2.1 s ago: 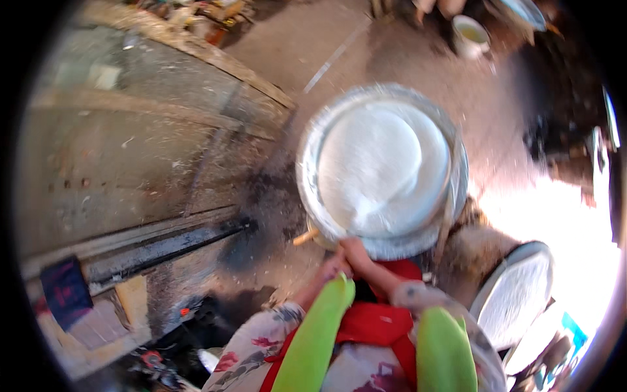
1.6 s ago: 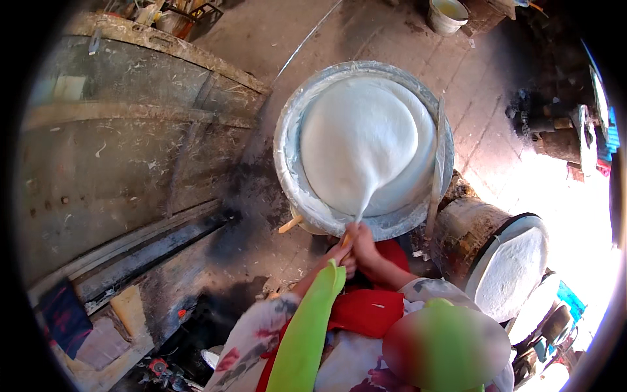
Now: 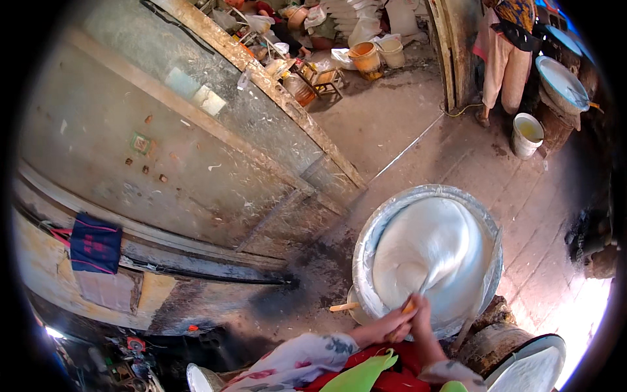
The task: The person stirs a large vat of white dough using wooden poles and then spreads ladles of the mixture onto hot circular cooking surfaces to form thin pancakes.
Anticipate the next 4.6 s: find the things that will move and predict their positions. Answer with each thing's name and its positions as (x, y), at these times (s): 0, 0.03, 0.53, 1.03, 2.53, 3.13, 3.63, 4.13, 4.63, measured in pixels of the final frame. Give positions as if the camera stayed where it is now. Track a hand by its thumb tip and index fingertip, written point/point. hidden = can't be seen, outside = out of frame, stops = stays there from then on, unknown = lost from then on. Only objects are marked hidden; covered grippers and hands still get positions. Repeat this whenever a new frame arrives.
metal ladle with orange handle: (421, 292) (420, 295) (422, 287) (424, 269) (405, 266) (413, 265) (412, 265) (395, 267) (380, 288)
left hand: (414, 310)/(413, 316) (409, 316)/(410, 322) (417, 303)/(415, 311) (420, 289)/(414, 302) (398, 276)/(392, 288) (407, 279)/(402, 291) (409, 277)/(403, 291) (393, 277)/(387, 292) (374, 301)/(368, 316)
right hand: (416, 295)/(411, 299) (409, 302)/(404, 306) (414, 290)/(411, 296) (416, 278)/(411, 285) (394, 269)/(387, 277) (403, 270)/(396, 278) (406, 269)/(401, 277) (389, 272)/(384, 279) (374, 294)/(371, 299)

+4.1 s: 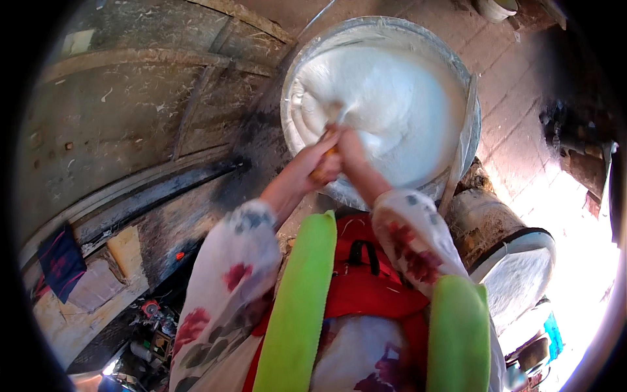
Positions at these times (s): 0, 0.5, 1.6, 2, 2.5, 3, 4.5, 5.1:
metal ladle with orange handle: (338, 123) (325, 153) (332, 187) (394, 166) (309, 199) (282, 199) (299, 161) (270, 163)
long flat wooden spatula: (462, 147) (462, 147) (462, 147) (462, 147) (467, 146) (464, 148) (435, 217) (441, 206)
left hand: (336, 138)/(333, 159) (319, 173)/(316, 195) (328, 210)/(333, 223) (382, 192)/(375, 206) (301, 244)/(295, 242) (268, 248)/(256, 232) (296, 207)/(287, 199) (268, 214)/(255, 209)
right hand: (332, 132)/(328, 140) (320, 162)/(318, 168) (320, 192)/(318, 200) (381, 170)/(373, 176) (451, 189)/(458, 188) (448, 194)/(452, 196) (408, 259)/(414, 254) (413, 251)/(413, 247)

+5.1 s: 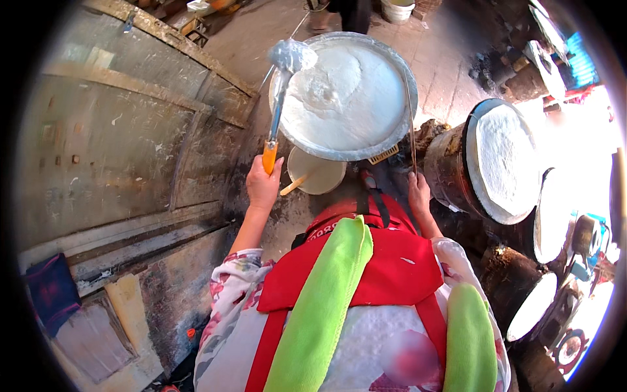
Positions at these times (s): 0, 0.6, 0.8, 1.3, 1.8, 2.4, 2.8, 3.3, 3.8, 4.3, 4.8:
metal ladle with orange handle: (277, 113) (258, 137) (251, 181) (297, 195) (304, 184) (277, 190) (239, 171) (261, 113) (271, 91) (284, 60) (310, 52)
long flat wooden spatula: (411, 127) (388, 122) (378, 127) (362, 134) (367, 142) (358, 134) (312, 120) (336, 114) (342, 109) (372, 47) (368, 78)
left hand: (281, 161)/(268, 163) (266, 169)/(273, 167) (257, 210)/(269, 208) (303, 205)/(309, 212) (312, 192)/(316, 200) (280, 203)/(288, 210) (239, 189)/(250, 193) (263, 123)/(272, 130) (272, 98)/(279, 107) (284, 70)/(292, 78) (316, 62)/(317, 71)
right hand: (413, 174)/(413, 178) (402, 168)/(402, 175) (397, 172)/(397, 177) (389, 175)/(394, 179) (395, 185)/(400, 187) (385, 174)/(387, 175) (334, 140)/(338, 142) (346, 128)/(347, 131) (390, 139)/(388, 145) (398, 54)/(400, 55) (404, 86)/(403, 87)

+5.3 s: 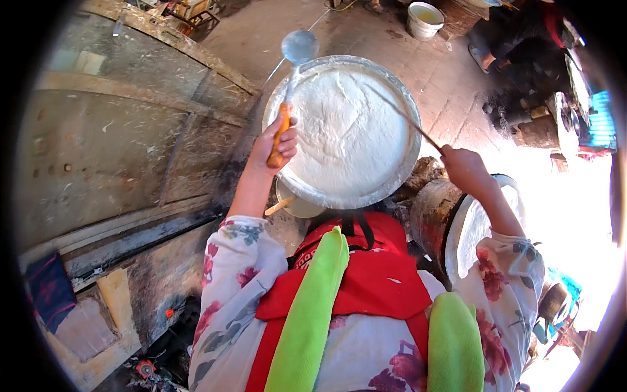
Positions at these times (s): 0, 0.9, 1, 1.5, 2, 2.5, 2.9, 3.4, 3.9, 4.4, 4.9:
metal ladle with orange handle: (289, 95) (238, 192) (239, 193) (239, 195) (260, 194) (251, 187) (230, 197) (210, 207) (227, 193) (218, 204) (245, 191)
long flat wooden spatula: (409, 121) (343, 218) (359, 241) (325, 213) (372, 168) (383, 219) (319, 209) (386, 161) (342, 226) (358, 166) (403, 213)
left hand: (281, 116)/(293, 124) (234, 211)/(239, 216) (235, 213)/(239, 218) (237, 219)/(240, 221) (259, 220)/(254, 221) (247, 218)/(248, 219) (227, 223)/(236, 226) (210, 231)/(218, 234) (223, 217)/(230, 221) (218, 227)/(223, 231) (240, 215)/(235, 216)
right hand: (447, 162)/(449, 159) (359, 267)/(367, 266) (373, 290)/(382, 287) (355, 240)/(357, 235) (387, 197)/(388, 199) (415, 263)/(409, 264) (341, 235)/(350, 234) (391, 193)/(387, 199) (360, 276)/(361, 276) (368, 193)/(373, 195) (420, 248)/(425, 248)

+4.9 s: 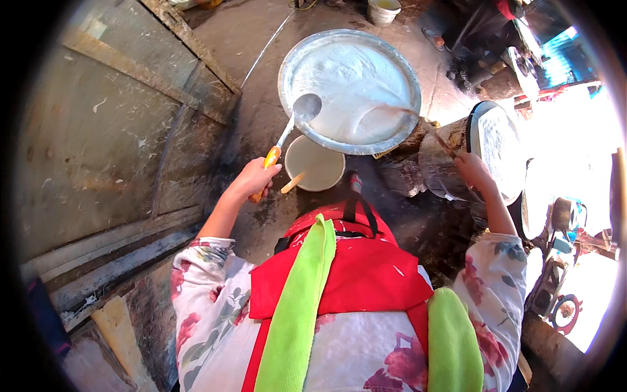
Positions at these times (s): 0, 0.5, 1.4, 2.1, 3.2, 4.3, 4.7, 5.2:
metal ladle with orange handle: (283, 138) (323, 139) (315, 115) (332, 107) (378, 114) (300, 116) (319, 109) (338, 132)
long flat wooden spatula: (434, 135) (410, 141) (427, 75) (387, 111) (440, 104) (422, 122) (384, 134) (365, 143)
left hand: (280, 167)/(272, 172) (315, 163)/(306, 170) (312, 135)/(303, 141) (328, 123)/(332, 130) (366, 140)/(361, 134) (293, 147)/(285, 148) (319, 138)/(308, 141) (338, 151)/(338, 158)
right hand: (459, 158)/(460, 161) (442, 157)/(445, 156) (449, 91)/(456, 97) (419, 129)/(424, 132) (463, 116)/(467, 117) (451, 160)/(457, 161) (395, 166)/(397, 177) (377, 175)/(382, 186)

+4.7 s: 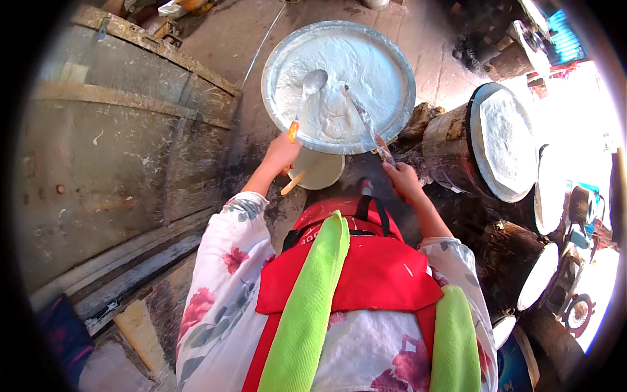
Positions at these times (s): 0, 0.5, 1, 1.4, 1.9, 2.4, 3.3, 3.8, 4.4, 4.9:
metal ladle with orange handle: (299, 114) (321, 135) (316, 135) (294, 115) (291, 129) (297, 135) (307, 146) (302, 138) (268, 42) (307, 114)
long flat wooden spatula: (371, 130) (353, 141) (343, 148) (334, 109) (347, 100) (366, 133) (343, 150) (341, 146) (356, 58) (351, 96)
left hand: (301, 144)/(292, 147) (321, 155)/(323, 162) (310, 155)/(317, 162) (281, 144)/(292, 151) (294, 155)/(294, 163) (301, 163)/(291, 166) (314, 165)/(318, 172) (306, 160)/(313, 167) (250, 83)/(273, 103) (303, 125)/(308, 134)
right hand: (385, 165)/(389, 176) (368, 175)/(373, 186) (356, 183)/(361, 201) (353, 167)/(357, 190) (368, 162)/(372, 175) (388, 171)/(395, 173) (362, 191)/(369, 195) (360, 193)/(369, 194) (372, 134)/(381, 137) (378, 150)/(384, 155)

